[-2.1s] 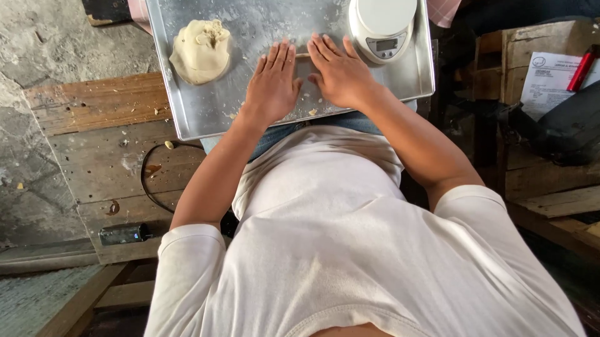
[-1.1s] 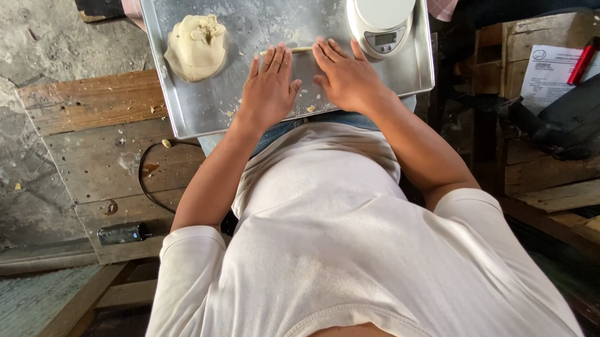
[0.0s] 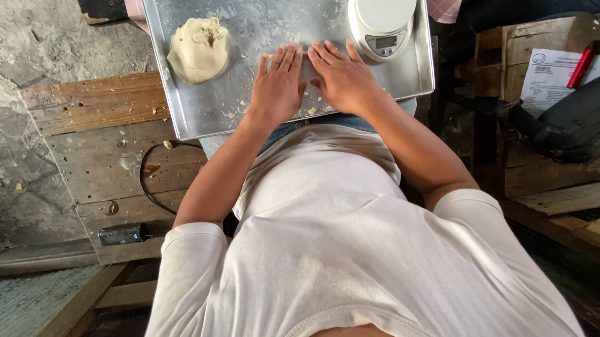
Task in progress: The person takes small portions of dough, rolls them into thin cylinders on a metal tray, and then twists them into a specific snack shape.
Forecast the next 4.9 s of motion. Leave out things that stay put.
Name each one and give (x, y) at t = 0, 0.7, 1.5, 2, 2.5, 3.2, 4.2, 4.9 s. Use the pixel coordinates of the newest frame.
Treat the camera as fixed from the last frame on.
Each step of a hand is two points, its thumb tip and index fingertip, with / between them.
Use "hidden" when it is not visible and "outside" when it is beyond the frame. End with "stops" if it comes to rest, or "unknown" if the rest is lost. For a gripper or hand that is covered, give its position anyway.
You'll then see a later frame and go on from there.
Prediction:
thin dough strip: (305, 52) (307, 52) (301, 60) (302, 62) (301, 66) (304, 72) (296, 79) (296, 85)
left hand: (306, 82)/(299, 50) (305, 82)/(295, 49) (267, 72)/(268, 67) (295, 82)/(291, 62) (296, 77)/(296, 53) (294, 61)/(299, 63) (286, 84)/(286, 61) (286, 88)/(282, 92)
right hand: (310, 79)/(311, 49) (315, 72)/(316, 42) (332, 59)/(334, 60) (313, 75)/(315, 76) (298, 84)/(306, 79) (308, 81)/(309, 80) (310, 81)/(307, 78) (306, 77)/(313, 87)

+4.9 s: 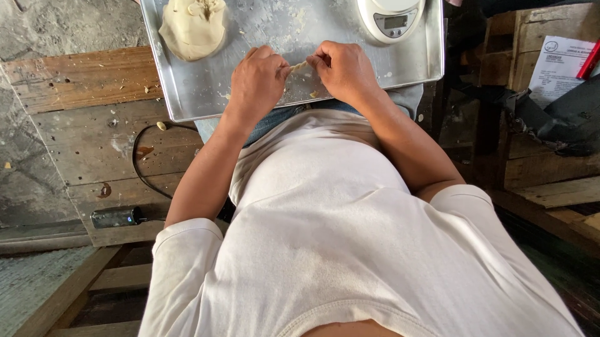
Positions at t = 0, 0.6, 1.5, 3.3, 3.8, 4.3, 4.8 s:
left hand: (287, 69)/(282, 74) (277, 74)/(282, 77) (280, 80)/(282, 79) unknown
right hand: (309, 57)/(316, 69) (310, 64)/(334, 79) (318, 58)/(318, 63) unknown

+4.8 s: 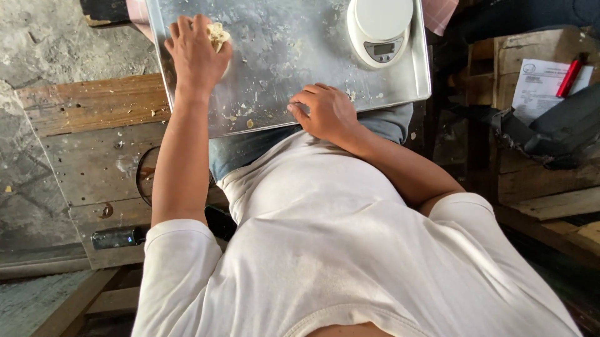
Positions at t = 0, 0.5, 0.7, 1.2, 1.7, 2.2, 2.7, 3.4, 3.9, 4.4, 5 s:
large dough lump: (208, 45) (209, 46) (204, 47) (190, 45) (201, 46) (208, 41) (200, 39) (219, 53) (221, 45) (208, 56) (211, 70)
left hand: (227, 41)/(207, 27) (221, 40)/(205, 22) (215, 37)/(193, 18) (202, 36)/(178, 47) (210, 39)/(200, 12) (214, 22)/(202, 22) (225, 32)/(179, 14) (236, 37)/(225, 31) (228, 12)/(212, 15) (194, 21)/(195, 48) (217, 50)/(220, 50)

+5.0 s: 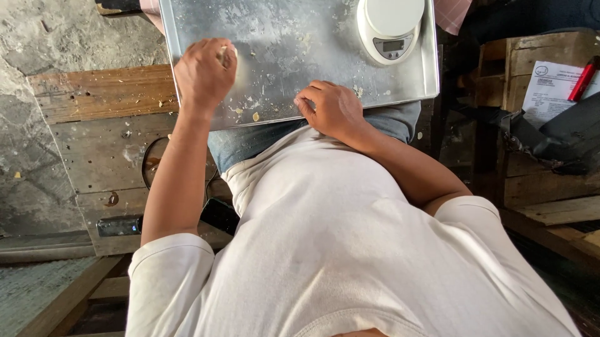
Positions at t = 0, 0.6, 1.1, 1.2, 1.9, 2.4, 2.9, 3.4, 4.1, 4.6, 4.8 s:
large dough lump: (217, 64) (217, 51) (216, 54) (219, 59) (226, 62) (202, 41) (209, 65) (215, 46) (219, 48) (214, 46) (211, 45)
left hand: (225, 44)/(228, 44) (217, 6)/(214, 33) (214, 30)/(208, 41) (213, 37)/(212, 61) (246, 50)/(227, 45) (209, 1)/(194, 13) (201, 44)/(189, 27) (228, 41)/(210, 21) (237, 17)/(224, 4) unknown

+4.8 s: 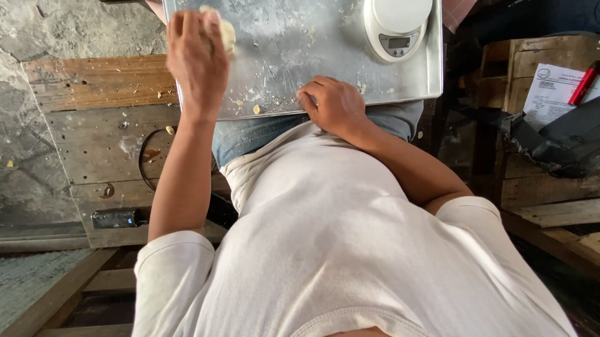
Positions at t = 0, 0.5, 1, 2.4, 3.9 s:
large dough lump: (214, 34) (221, 51) (228, 54) (220, 57) (222, 55)
left hand: (214, 16)/(207, 21) (226, 19)/(223, 12) (230, 29)/(225, 40) (217, 9)/(208, 22) (224, 33)/(227, 20)

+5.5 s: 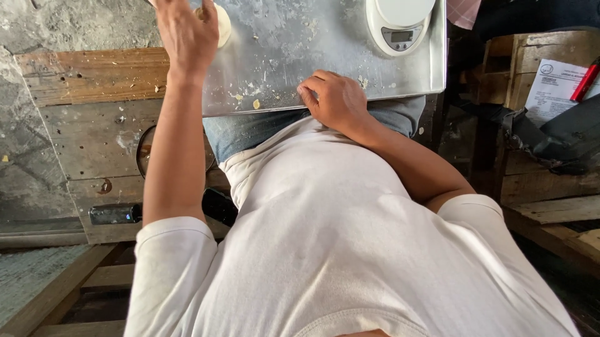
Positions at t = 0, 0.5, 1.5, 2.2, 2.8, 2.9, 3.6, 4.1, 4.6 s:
large dough lump: (212, 26) (220, 25) (227, 37) (209, 25) (214, 54) (214, 54) (219, 48) (199, 18) (220, 52)
left hand: outside outside/(213, 8) (253, 25)/outside outside/(196, 1) (215, 3)/(197, 39) (219, 14)/(199, 29) (224, 19)/(215, 29) (204, 10)/(192, 5) (238, 30)/(217, 28)

